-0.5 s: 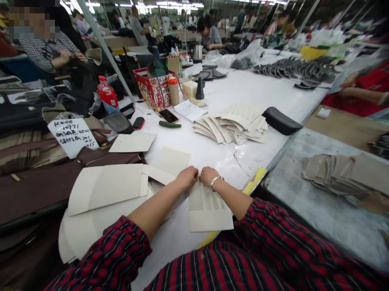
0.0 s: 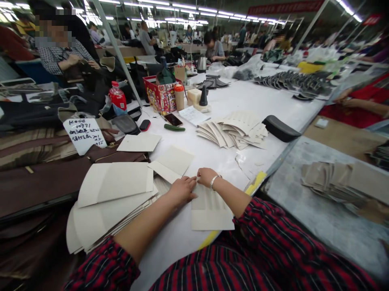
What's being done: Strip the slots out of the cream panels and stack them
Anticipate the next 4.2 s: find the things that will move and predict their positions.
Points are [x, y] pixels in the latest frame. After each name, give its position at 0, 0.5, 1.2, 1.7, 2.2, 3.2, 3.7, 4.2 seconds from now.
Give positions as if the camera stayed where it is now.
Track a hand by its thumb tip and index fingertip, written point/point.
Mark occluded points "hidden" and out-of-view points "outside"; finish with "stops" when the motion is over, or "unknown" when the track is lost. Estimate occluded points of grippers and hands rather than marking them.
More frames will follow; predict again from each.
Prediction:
cream slotted panel: [211, 205] [211, 198] [211, 205] [211, 206] [211, 203] [211, 200] [211, 193] [212, 197]
thin cream strip: hidden hidden hidden hidden hidden [209, 218] [209, 219] [215, 229]
left hand: [197, 196]/[197, 184] [193, 206]/[198, 181] [192, 180]/[193, 178] [193, 177]/[194, 177] unknown
right hand: [199, 180]/[198, 176] [199, 207]/[198, 205] [198, 178]/[201, 179] [196, 178]/[200, 176] [196, 179]/[200, 177] [202, 203]/[205, 201] [203, 201]/[204, 199] [201, 212]/[202, 202]

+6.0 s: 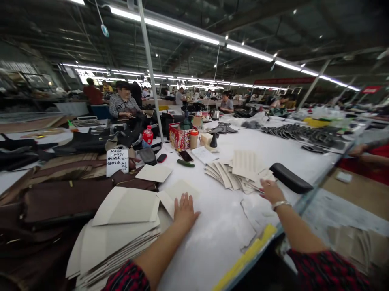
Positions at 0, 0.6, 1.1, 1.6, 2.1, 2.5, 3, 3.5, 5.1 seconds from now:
cream slotted panel: [178, 198] [193, 215] [217, 259] [210, 251] [210, 251] [211, 251] [210, 251] [209, 254] [200, 259]
thin cream strip: hidden hidden hidden [227, 248] outside [251, 269] [248, 262] hidden hidden
left hand: [199, 214]/[193, 198] [197, 210]/[191, 201] [225, 249]/[223, 228] [226, 262]/[229, 235] [222, 272]/[228, 235] [220, 231]/[222, 225] [224, 228]/[223, 227] [214, 257]/[220, 235] [198, 238]/[197, 221]

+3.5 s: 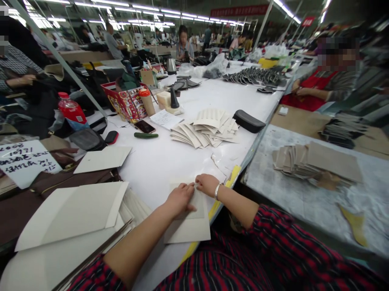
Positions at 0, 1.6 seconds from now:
cream slotted panel: [188, 213] [181, 220]
left hand: [193, 212]/[195, 192] [174, 205]/[170, 191]
right hand: [198, 187]/[197, 183] [196, 206]/[199, 195]

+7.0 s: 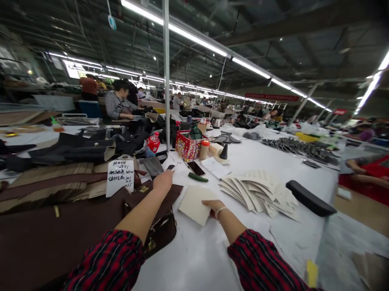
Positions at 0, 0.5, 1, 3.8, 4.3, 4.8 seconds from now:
small cream card: hidden [186, 188] [170, 187] stops
small cream card: [198, 205] [206, 195] [182, 189] stops
left hand: [171, 174]/[169, 174] [201, 193]/[200, 190] [204, 245]/[201, 225] unknown
right hand: [201, 200]/[204, 200] [214, 195]/[211, 192] [219, 192]/[216, 193] unknown

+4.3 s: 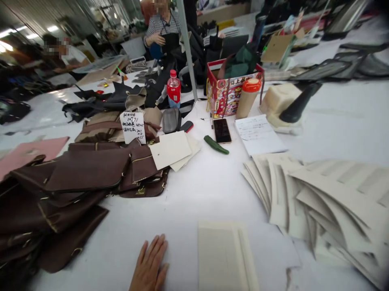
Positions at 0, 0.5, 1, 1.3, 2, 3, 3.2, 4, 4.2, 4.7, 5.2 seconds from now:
cream slotted panel: [226, 263] [226, 263] [212, 257] [204, 253] [198, 256] [193, 257] [192, 256] [197, 256] [197, 251] [197, 258] [196, 260]
thin cream strip: hidden hidden hidden hidden hidden hidden hidden [191, 263] outside [216, 270] hidden
left hand: [163, 260]/[168, 242] [156, 271]/[160, 257] [149, 283]/[161, 275] [150, 284]/[161, 271] [188, 268]/[196, 255] [201, 234]/[203, 235] [194, 249]/[202, 236] [180, 290]/[195, 244] outside/[194, 245] [190, 232]/[194, 226] [185, 242]/[190, 227]

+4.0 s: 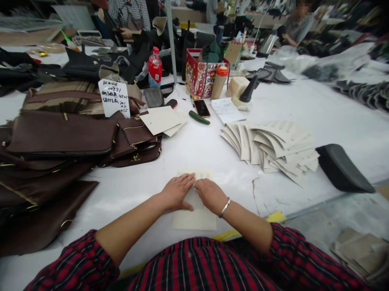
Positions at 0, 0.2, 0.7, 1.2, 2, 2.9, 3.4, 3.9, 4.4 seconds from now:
thin cream strip: [197, 190] [198, 225] [214, 194] hidden hidden hidden hidden hidden hidden
thin cream strip: hidden hidden hidden hidden [181, 225] [197, 192] hidden hidden hidden
left hand: [191, 211]/[197, 180] [191, 211]/[196, 181] [190, 176]/[193, 172] [189, 180]/[191, 170] [185, 206]/[188, 181] [183, 172]/[183, 174] [176, 191]/[180, 178] [176, 198]/[180, 180] [174, 207]/[180, 182]
right hand: [199, 198]/[196, 197] [196, 253]/[195, 252] [197, 173]/[200, 175] [197, 174]/[200, 175] [184, 241]/[184, 239] [230, 162]/[217, 169] unknown

